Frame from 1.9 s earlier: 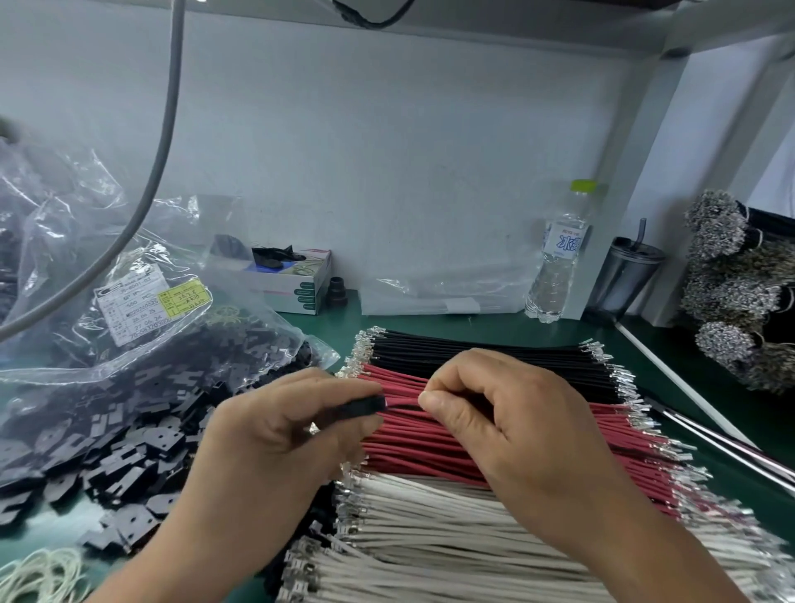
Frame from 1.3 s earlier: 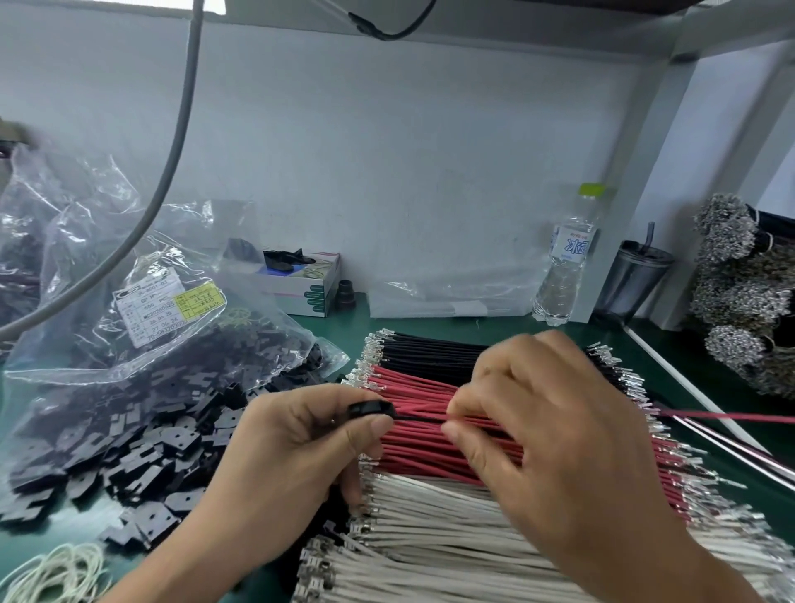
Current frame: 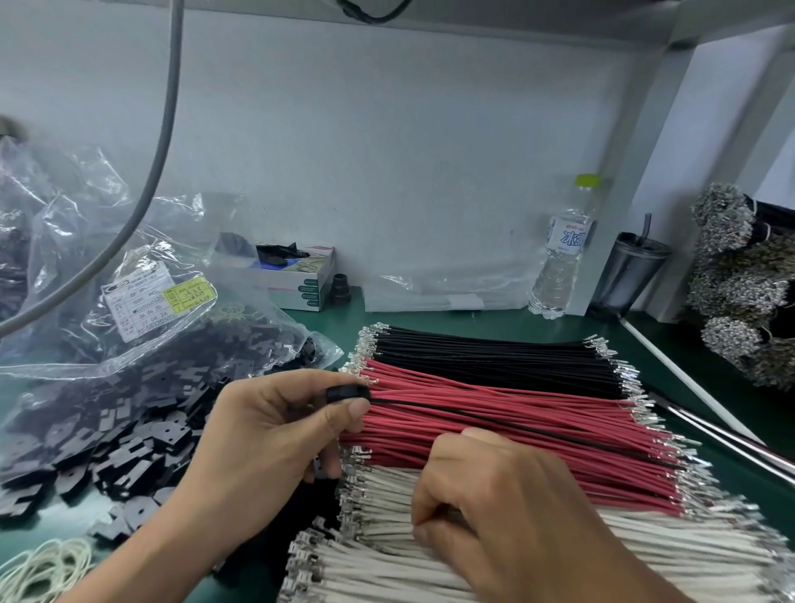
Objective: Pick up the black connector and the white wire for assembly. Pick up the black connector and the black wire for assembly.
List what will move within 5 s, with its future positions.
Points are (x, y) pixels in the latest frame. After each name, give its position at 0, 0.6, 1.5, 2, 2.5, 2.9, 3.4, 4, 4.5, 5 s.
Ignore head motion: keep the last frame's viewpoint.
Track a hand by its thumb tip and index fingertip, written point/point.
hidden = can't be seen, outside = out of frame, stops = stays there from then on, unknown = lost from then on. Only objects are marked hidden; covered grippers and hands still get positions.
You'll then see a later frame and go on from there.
black connector housing: (348, 393) (355, 398) (370, 425) (366, 421) (451, 280) (678, 338) (650, 382) hidden hidden hidden
white wire with terminals: hidden (510, 451) (527, 453) (569, 460) (616, 315) outside (774, 459) hidden hidden hidden
red wire with terminals: (547, 416) hidden hidden hidden (609, 319) outside hidden hidden hidden hidden
black wire with terminals: (534, 429) hidden hidden hidden (677, 411) hidden hidden hidden hidden hidden
black wire with terminals: hidden hidden hidden hidden hidden hidden hidden hidden (548, 312) (578, 348)
left hand: (360, 412)/(366, 386) (369, 421)/(375, 392) (384, 447)/(393, 423) (393, 441)/(390, 412) (308, 354)/(323, 325) (284, 369)/(285, 344) (290, 438)/(303, 421) (277, 439)/(296, 429) (319, 469)/(319, 454) (323, 506)/(313, 466)
right hand: (405, 528)/(413, 515) (440, 424)/(425, 430) (428, 417)/(421, 429) (412, 410)/(419, 423) (653, 305)/(624, 313) outside (689, 391)/(686, 396) (423, 354)/(421, 351) (462, 304)/(445, 293) (479, 340)/(472, 348)

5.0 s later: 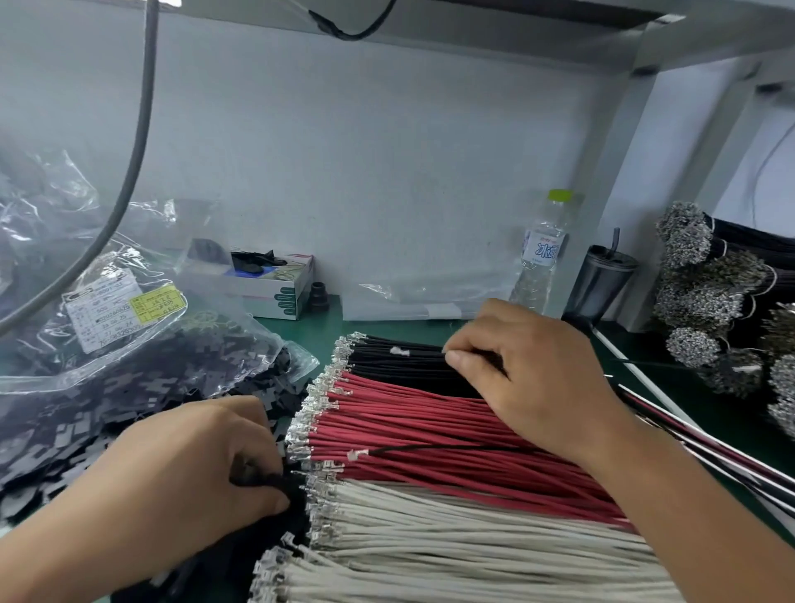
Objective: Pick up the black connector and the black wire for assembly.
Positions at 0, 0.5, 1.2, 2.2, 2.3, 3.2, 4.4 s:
black connector housing: (252, 474) (276, 424) (284, 400) (333, 426) (334, 426) (340, 430) (295, 369)
black wire with terminals: (547, 361) (531, 422) (547, 301) (510, 414) (509, 413) (535, 441) (473, 319)
black wire with terminals: (484, 448) (493, 444) (528, 320) (474, 357) stops
left hand: (291, 524)/(283, 481) (291, 454)/(314, 411) (302, 430)/(313, 401) (351, 451)/(349, 414) (350, 453)/(351, 417) (367, 460)/(362, 426) (295, 376)/(297, 361)
right hand: (452, 352)/(445, 359) (431, 433)/(431, 411) (432, 325)/(437, 322) (416, 397)/(419, 414) (420, 394)/(422, 415) (387, 422)/(390, 434) (418, 395)/(401, 392)

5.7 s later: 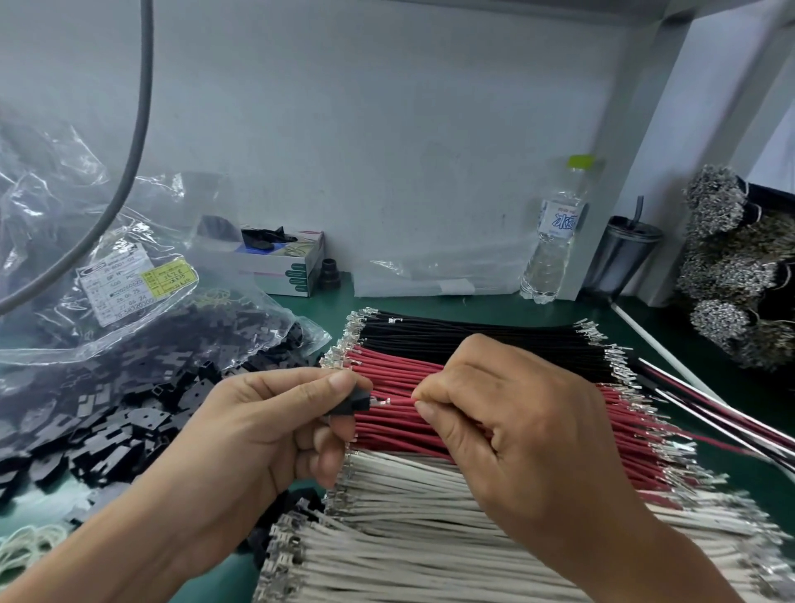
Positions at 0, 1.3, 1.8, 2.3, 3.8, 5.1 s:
red wire with terminals: (571, 413) (558, 431) (564, 443) (600, 448) hidden hidden
white wire with terminals: hidden hidden hidden hidden (551, 421) (594, 443)
left hand: (353, 394)/(369, 398) (371, 420)/(387, 395) (388, 429)/(381, 384) (365, 412)/(368, 386) (366, 407)/(364, 377) (376, 425)/(375, 388)
right hand: (423, 384)/(425, 403) (425, 383)/(424, 403) (412, 401)/(413, 417) (424, 409)/(441, 411) (428, 397)/(423, 396) (398, 400)/(404, 410)

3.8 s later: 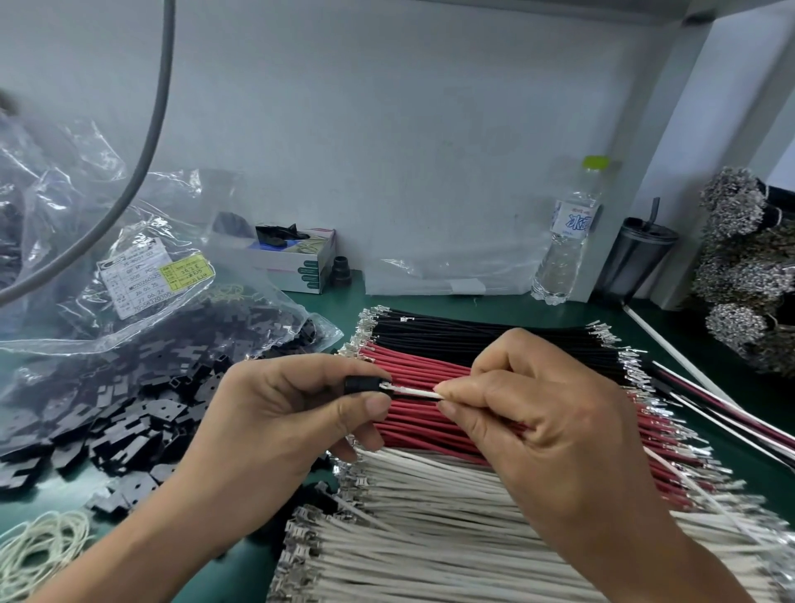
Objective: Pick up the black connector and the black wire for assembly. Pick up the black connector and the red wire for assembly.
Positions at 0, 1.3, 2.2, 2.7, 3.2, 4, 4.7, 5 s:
black connector housing: (365, 385) (365, 404) (682, 278) (655, 369) hidden hidden hidden hidden
black connector housing: hidden hidden hidden hidden (261, 422) (306, 357) (341, 354) (346, 360)
white wire with terminals: (571, 420) (614, 443) outside outside hidden hidden hidden hidden
black wire with terminals: (503, 327) (503, 327) (503, 327) (503, 327) (503, 327) (516, 329) (545, 381) (544, 387)
left hand: (384, 403)/(380, 373) (394, 421)/(391, 384) (284, 382)/(291, 356) unknown
right hand: (445, 394)/(440, 394) (415, 397)/(420, 407) outside/(782, 310) (748, 373)/(726, 361) (489, 355)/(468, 355) (452, 334)/(444, 321) (428, 359)/(428, 361) (431, 362)/(413, 357)

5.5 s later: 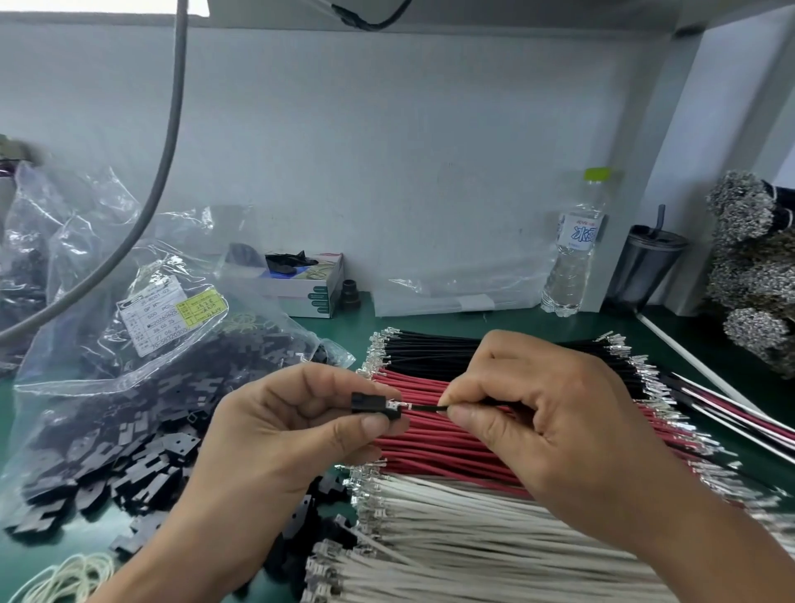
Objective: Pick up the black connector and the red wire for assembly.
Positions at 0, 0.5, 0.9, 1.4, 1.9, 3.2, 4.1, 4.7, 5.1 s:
black connector housing: (374, 404) (380, 415) (382, 419) (385, 425) (336, 369) (371, 396) (363, 402) stops
black wire with terminals: (565, 416) (570, 423) (568, 436) (568, 438) (518, 342) (569, 306) hidden hidden hidden
red wire with terminals: hidden hidden hidden hidden (559, 415) (558, 423) (567, 417) (568, 415) (582, 420)
left hand: (389, 429)/(377, 392) (394, 451)/(386, 408) (397, 448)/(389, 409) (401, 459)/(392, 412) (350, 386)/(344, 355) (371, 398)/(378, 386) (364, 399)/(382, 394) (357, 396)/(379, 392) (361, 402)/(380, 399)
right hand: (451, 408)/(446, 424) (429, 399)/(426, 410) (424, 409)/(424, 417) (421, 406)/(421, 416) (440, 389)/(433, 392) (437, 391)/(420, 385) (439, 387)/(424, 376) (444, 384)/(433, 372) (439, 395)/(426, 389)

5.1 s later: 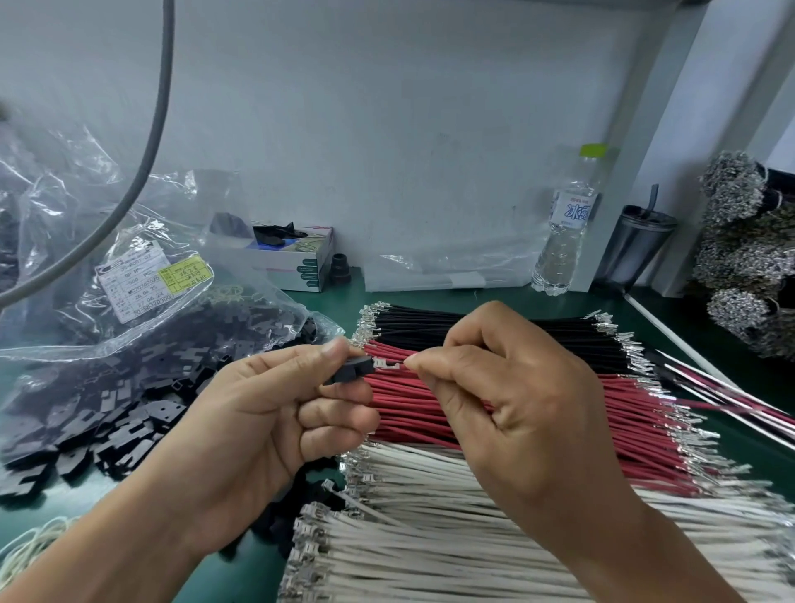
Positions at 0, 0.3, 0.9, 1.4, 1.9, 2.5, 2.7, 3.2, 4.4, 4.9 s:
black connector housing: (352, 369) (347, 370) (354, 380) (368, 382) (348, 367) (356, 374) (363, 373) (372, 383) hidden hidden
red wire with terminals: (571, 385) (597, 376) (588, 381) (567, 411) (532, 395) hidden hidden hidden hidden hidden
white wire with terminals: hidden hidden hidden hidden hidden (573, 455) (574, 440) (597, 437) hidden hidden
left hand: (351, 363)/(370, 366) (349, 360)/(368, 365) (361, 370)/(372, 373) (383, 407)/(384, 371) (364, 386)/(362, 358) (369, 393)/(367, 363) (374, 402)/(373, 367) (384, 415)/(387, 372) unknown
right hand: (430, 362)/(417, 356) (436, 362)/(423, 354) (437, 365)/(418, 361) (423, 375)/(417, 377) (418, 427)/(433, 420) (445, 404)/(432, 407) (449, 395)/(431, 401) (446, 374)/(435, 385) unknown

